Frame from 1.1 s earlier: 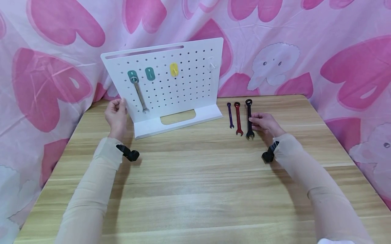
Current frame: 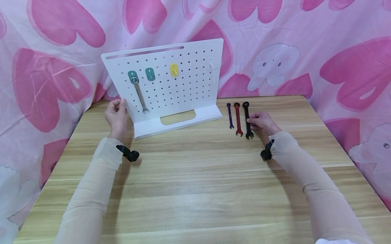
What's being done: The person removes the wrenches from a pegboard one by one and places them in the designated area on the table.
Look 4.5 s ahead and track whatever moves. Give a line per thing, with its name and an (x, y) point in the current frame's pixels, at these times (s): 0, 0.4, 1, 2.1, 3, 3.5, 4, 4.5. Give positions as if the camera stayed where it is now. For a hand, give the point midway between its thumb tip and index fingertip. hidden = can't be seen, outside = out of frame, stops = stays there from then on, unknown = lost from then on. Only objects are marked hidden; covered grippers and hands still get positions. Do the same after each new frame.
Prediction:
right hand: (250, 119) (250, 120) (250, 121) (250, 121) (250, 121) (250, 120) (251, 117) (239, 111)

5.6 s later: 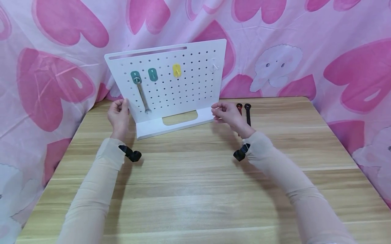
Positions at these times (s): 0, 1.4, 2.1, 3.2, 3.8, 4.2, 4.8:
right hand: (213, 109) (194, 108) (191, 107) (182, 105) (177, 104) (175, 103) (169, 102)

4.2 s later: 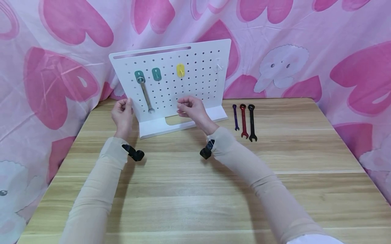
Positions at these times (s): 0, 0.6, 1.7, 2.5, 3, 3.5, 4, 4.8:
right hand: (178, 103) (172, 102) (164, 101) (158, 99) (153, 97) (151, 97) (148, 95) (146, 95)

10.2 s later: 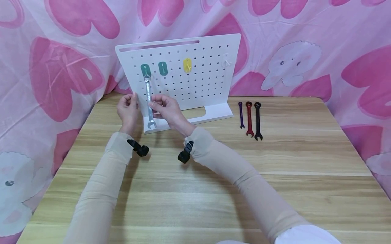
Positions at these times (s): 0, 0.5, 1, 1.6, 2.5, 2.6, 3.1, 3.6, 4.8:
silver wrench: (150, 101) (147, 99) (148, 98) (159, 100) (185, 103) (186, 103) (201, 105) (218, 106) (237, 108)
right hand: (148, 101) (147, 98) (147, 98) (158, 100) (184, 102) (186, 102) (201, 105) (218, 106) (238, 108)

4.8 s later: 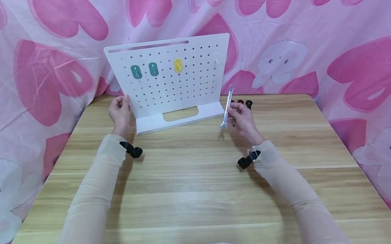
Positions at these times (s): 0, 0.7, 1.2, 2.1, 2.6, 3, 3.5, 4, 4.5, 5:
silver wrench: (228, 106) (240, 109) (245, 110) (259, 115) (261, 116) (262, 117) stops
right hand: (229, 106) (241, 109) (247, 111) (260, 114) (263, 115) stops

